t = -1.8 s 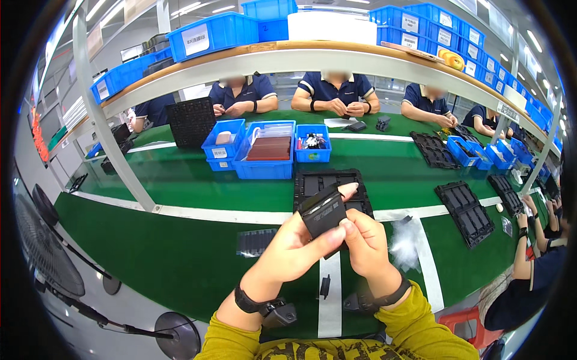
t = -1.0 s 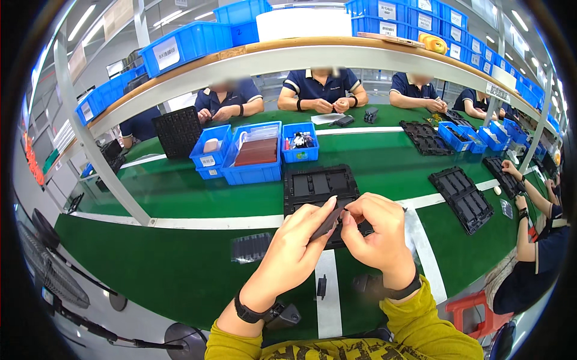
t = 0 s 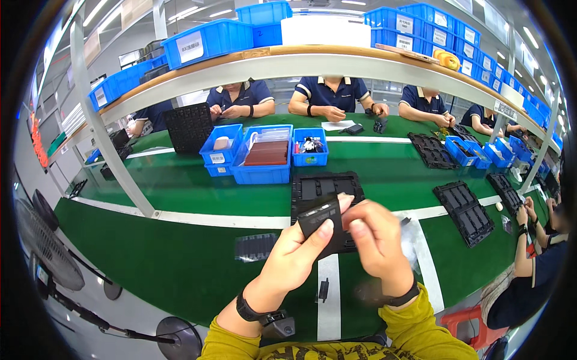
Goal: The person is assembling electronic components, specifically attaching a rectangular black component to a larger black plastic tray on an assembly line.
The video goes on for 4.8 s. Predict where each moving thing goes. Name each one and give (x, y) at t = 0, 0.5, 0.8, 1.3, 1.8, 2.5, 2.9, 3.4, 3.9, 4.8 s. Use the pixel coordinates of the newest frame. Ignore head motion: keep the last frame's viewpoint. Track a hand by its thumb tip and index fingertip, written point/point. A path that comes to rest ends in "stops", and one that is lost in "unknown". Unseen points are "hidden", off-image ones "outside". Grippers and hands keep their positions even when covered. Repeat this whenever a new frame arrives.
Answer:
flat black battery: (323, 229) (313, 232) (320, 239) (320, 234) (318, 237) (320, 236) (303, 251) (322, 262) (320, 262) (352, 184)
left hand: (334, 227)/(346, 203) (319, 226)/(331, 189) (324, 240)/(329, 198) (321, 227)/(318, 203) (315, 233)/(310, 189) (291, 219)/(284, 174) (313, 221)/(295, 188) (323, 265)/(337, 194) (337, 249)/(339, 211) (306, 250)/(305, 249)
right hand: (348, 224)/(347, 219) (330, 232)/(331, 234) (333, 238)/(337, 237) (335, 235)/(338, 236) (340, 231)/(337, 236) (337, 232)/(337, 235) (319, 246)/(324, 244) (340, 240)/(328, 267) (336, 272)/(335, 265) (359, 184)/(359, 184)

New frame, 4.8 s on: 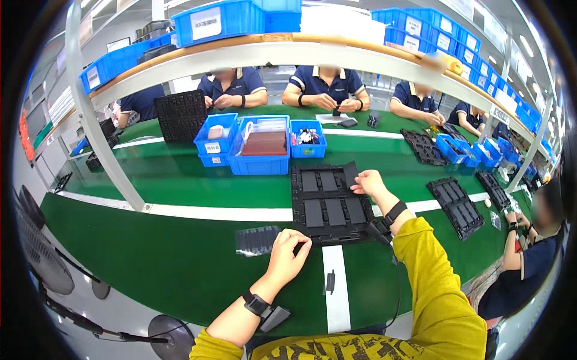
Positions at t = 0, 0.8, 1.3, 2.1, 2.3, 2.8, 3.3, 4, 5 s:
stack of black plastic trays: (330, 200) (330, 200) (330, 200) (330, 200) (330, 200) (336, 197) (336, 186) (406, 141) (467, 123)
left hand: (309, 243)/(307, 241) (310, 254)/(302, 229) (300, 254)/(295, 231) (295, 224)/(291, 220) (294, 223)/(293, 225) (303, 212)/(303, 217) (294, 193)/(298, 196) (279, 279)/(282, 276) (265, 270)/(269, 265)
right hand: (355, 177)/(355, 176) (400, 186)/(400, 182) (462, 227)/(468, 232) (470, 217)/(474, 221) (408, 217)/(402, 221) (361, 209)/(362, 225) (359, 191)/(350, 194) (418, 147)/(417, 145) (470, 228)/(471, 232)

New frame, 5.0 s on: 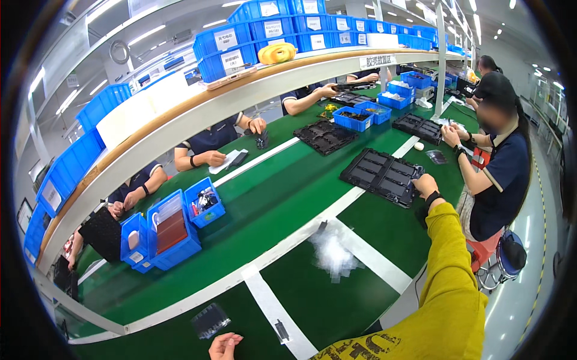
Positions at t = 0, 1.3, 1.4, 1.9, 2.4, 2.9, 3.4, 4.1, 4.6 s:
black plastic battery tray: (382, 175) (296, 191) (266, 215) (243, 260) (245, 263) stops
small black adhesive strip: (281, 330) (281, 330) (281, 330) (281, 330) (281, 330) (281, 330) (272, 320) (271, 324) (283, 336)
clear backing film piece: hidden hidden hidden hidden hidden hidden (274, 313) (279, 319) (345, 252)
left hand: (231, 341)/(233, 335) (224, 306)/(230, 302) (232, 304)/(239, 301) (242, 309)/(237, 303) (254, 308)/(238, 293) (294, 335)/(281, 308) (286, 329)/(260, 302) (271, 325)/(268, 327) (279, 328)/(276, 330)
right hand: (414, 181)/(418, 184) (329, 187)/(327, 183) (301, 211)/(300, 204) (270, 272)/(265, 262) (294, 265)/(289, 252) (287, 259)/(284, 252) (278, 312)/(281, 306) (276, 315)/(279, 309) (338, 237)/(339, 231)

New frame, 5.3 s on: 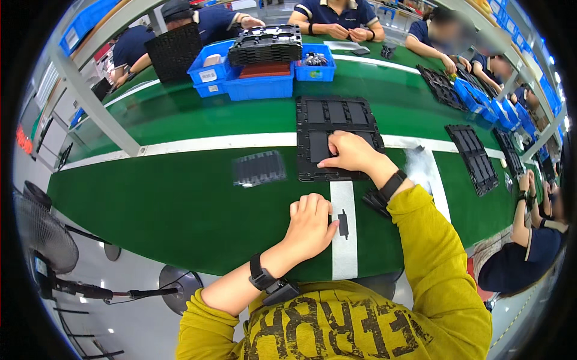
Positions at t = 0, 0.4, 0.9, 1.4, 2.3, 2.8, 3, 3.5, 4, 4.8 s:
flat black battery: (319, 147) (317, 139) (338, 174) (343, 190) (348, 192) (349, 194) (350, 195) (349, 191) (356, 197) (357, 191)
left hand: (333, 223)/(329, 209) (323, 195)/(319, 194) (341, 174)/(327, 153) (337, 190)/(335, 157) (322, 170)/(356, 162) (329, 172)/(364, 171) (331, 174)/(366, 177) (342, 203)/(343, 197) (348, 209)/(349, 206) (353, 197)/(349, 200)
right hand: (323, 164)/(339, 152) (323, 143)/(330, 138) (347, 200)/(360, 182) (344, 213)/(346, 198) (352, 218)/(349, 207) (351, 217)/(347, 210) (349, 222)/(348, 213) (349, 215)/(348, 205) (369, 195)/(370, 177) (379, 207)/(354, 198)

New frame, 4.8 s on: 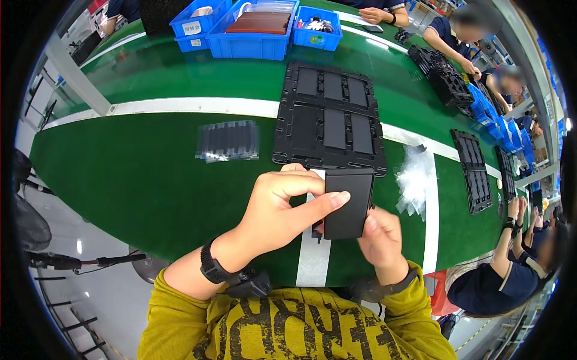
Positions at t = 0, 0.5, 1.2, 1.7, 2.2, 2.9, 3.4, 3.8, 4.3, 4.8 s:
flat black battery: (348, 203) (356, 209) (345, 234) hidden hidden (345, 232) (345, 232) (344, 230) (345, 229) (343, 223)
clear backing film piece: hidden hidden hidden hidden hidden hidden hidden (308, 229) (313, 222) (404, 202)
left hand: (340, 202)/(334, 204) (296, 237)/(309, 220) (285, 276)/(308, 244) (284, 276)/(308, 244) unknown
right hand: (369, 219)/(340, 199) (366, 236)/(361, 213) (358, 254)/(345, 239) unknown

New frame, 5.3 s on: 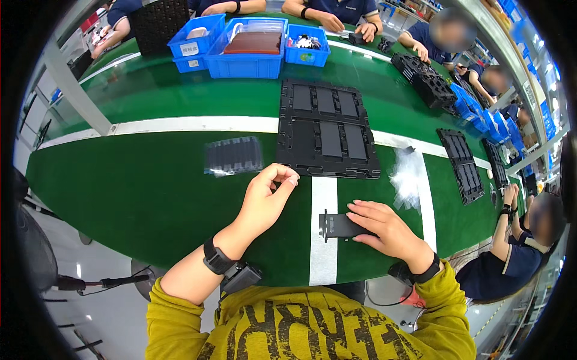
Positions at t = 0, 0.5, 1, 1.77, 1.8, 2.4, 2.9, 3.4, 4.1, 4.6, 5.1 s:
flat black battery: (347, 226) (385, 194) (430, 140) (413, 120) (428, 119) (399, 154) (397, 162) (400, 94) (417, 137) (429, 139) (394, 113)
small black adhesive strip: (323, 225) (391, 148) (433, 68) (413, 40) (417, 27) (348, 91) (342, 112) (414, 77) (428, 124) (431, 119) (399, 98)
left hand: (295, 179)/(295, 178) (362, 186)/(361, 156) (407, 127)/(394, 107) (388, 143)/(355, 60) (400, 166)/(346, 28) (378, 126)/(340, 35) (398, 159)/(388, 108) (375, 125)/(386, 98) (379, 156)/(392, 124) (366, 157)/(397, 113) (369, 132)/(382, 99)
right hand: (360, 238)/(353, 217) (396, 202)/(355, 190) (374, 187)/(382, 206) (378, 165)/(364, 182) (388, 161)/(367, 183) (379, 163)/(362, 153) (369, 165)/(356, 166) (408, 131)/(411, 119) (413, 140)/(419, 140) (416, 142)/(423, 143) (415, 142)/(423, 134)

